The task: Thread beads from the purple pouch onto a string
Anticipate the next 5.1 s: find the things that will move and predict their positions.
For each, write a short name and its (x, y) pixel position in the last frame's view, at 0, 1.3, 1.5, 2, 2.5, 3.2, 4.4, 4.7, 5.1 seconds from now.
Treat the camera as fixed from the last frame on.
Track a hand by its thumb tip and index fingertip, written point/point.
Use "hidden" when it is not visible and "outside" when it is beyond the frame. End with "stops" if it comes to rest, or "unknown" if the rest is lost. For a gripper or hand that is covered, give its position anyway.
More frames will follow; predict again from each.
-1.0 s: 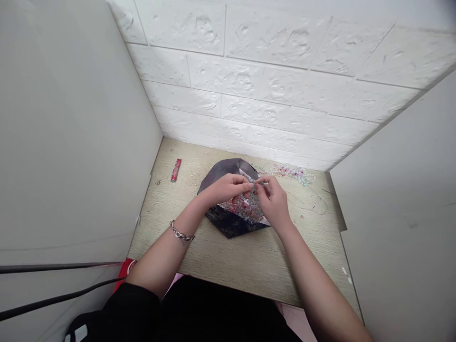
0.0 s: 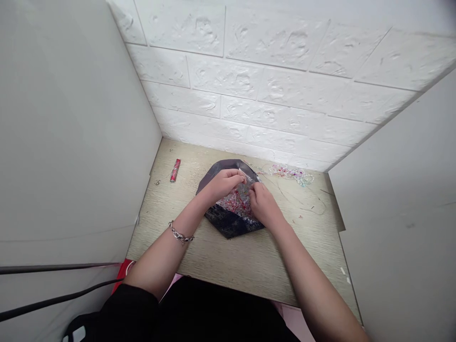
left hand: (245, 179)/(245, 184) (249, 186)/(246, 194) (249, 186)/(245, 194) (249, 186)/(245, 194) (248, 186)/(245, 194) (250, 185)/(247, 194) stops
right hand: (251, 191)/(248, 193) (257, 183)/(253, 182) stops

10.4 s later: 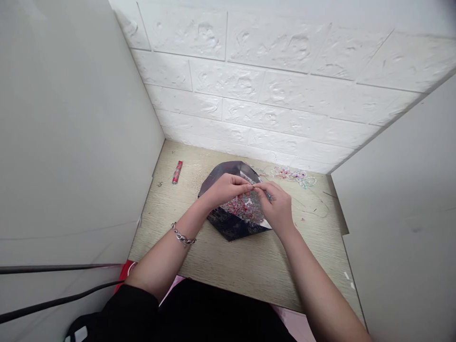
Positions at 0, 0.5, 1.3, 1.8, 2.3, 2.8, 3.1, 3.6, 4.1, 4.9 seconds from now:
thin beading string: (252, 186) (254, 186) (253, 185) (252, 186) (252, 185) (252, 185) (252, 186) (253, 185) (253, 186) (248, 177)
left hand: (255, 188)/(253, 194) (254, 187)/(253, 194) (254, 187)/(253, 192) (254, 187)/(251, 192) (254, 187)/(251, 192) (254, 187)/(251, 193) (254, 187)/(251, 193) (254, 188)/(256, 190) (255, 188)/(253, 193) (246, 177)/(244, 181)

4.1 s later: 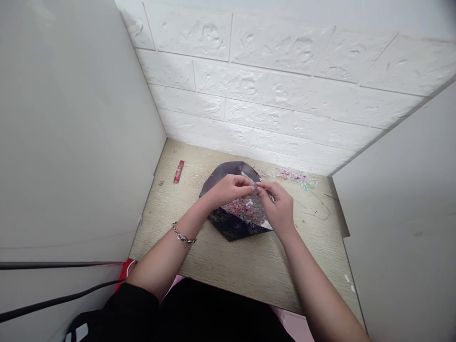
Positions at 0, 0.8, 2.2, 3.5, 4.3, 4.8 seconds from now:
thin beading string: (254, 186) (250, 178) (249, 175) (250, 179) (255, 184) (254, 187)
left hand: (257, 189)/(255, 193) (248, 177)/(246, 182) (248, 176)/(246, 181) (247, 181)/(246, 185) (258, 187)/(255, 192) (254, 191)/(250, 195)
right hand: (260, 190)/(256, 186) (255, 195)/(251, 192) (248, 194)/(244, 190) (245, 201)/(242, 203) (261, 186)/(261, 185) (259, 188)/(258, 186)

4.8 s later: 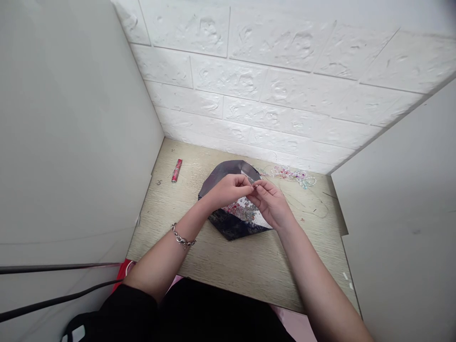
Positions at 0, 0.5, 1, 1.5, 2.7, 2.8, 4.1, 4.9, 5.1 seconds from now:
thin beading string: (253, 186) (253, 187) (253, 187) (254, 187) (252, 177) (252, 177) (251, 180) stops
left hand: (253, 190)/(249, 194) (252, 190)/(248, 194) (255, 188)/(252, 195) (255, 187)/(248, 196) (251, 176)/(249, 185) (251, 176)/(248, 184) (252, 180)/(247, 189) stops
right hand: (258, 187)/(257, 185) (256, 188)/(255, 186) (255, 189)/(254, 188) (255, 191)/(253, 193) (253, 208)/(243, 202) (256, 204)/(247, 195) (260, 199)/(251, 193) (248, 201)/(246, 203) (249, 202)/(246, 203)

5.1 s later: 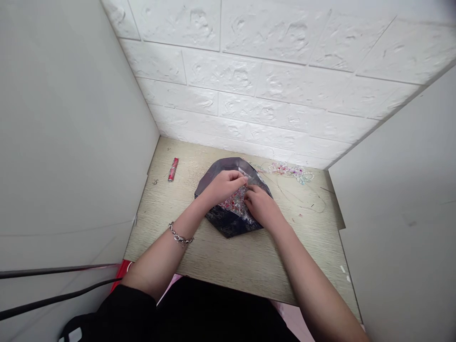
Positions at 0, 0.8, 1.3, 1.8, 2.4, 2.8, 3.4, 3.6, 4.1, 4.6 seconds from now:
thin beading string: (249, 178) (251, 182) (249, 182) (249, 183) (252, 183) (256, 184) (249, 173) stops
small bead: hidden (253, 179) (252, 179) (251, 181) (254, 182) (267, 183) hidden hidden hidden hidden
left hand: (248, 179)/(244, 188) (252, 184)/(249, 192) (251, 183)/(247, 192) (251, 184)/(247, 192) (254, 184)/(251, 192) (254, 188)/(253, 196) (247, 172)/(248, 179) stops
right hand: (246, 199)/(244, 201) (257, 181)/(256, 181) (256, 181)/(256, 181) (253, 184)/(253, 182) (256, 184)/(253, 182) (271, 175)/(259, 178) (234, 209)/(229, 197) (235, 212)/(226, 205) (244, 198)/(248, 186) (264, 190)/(251, 187)

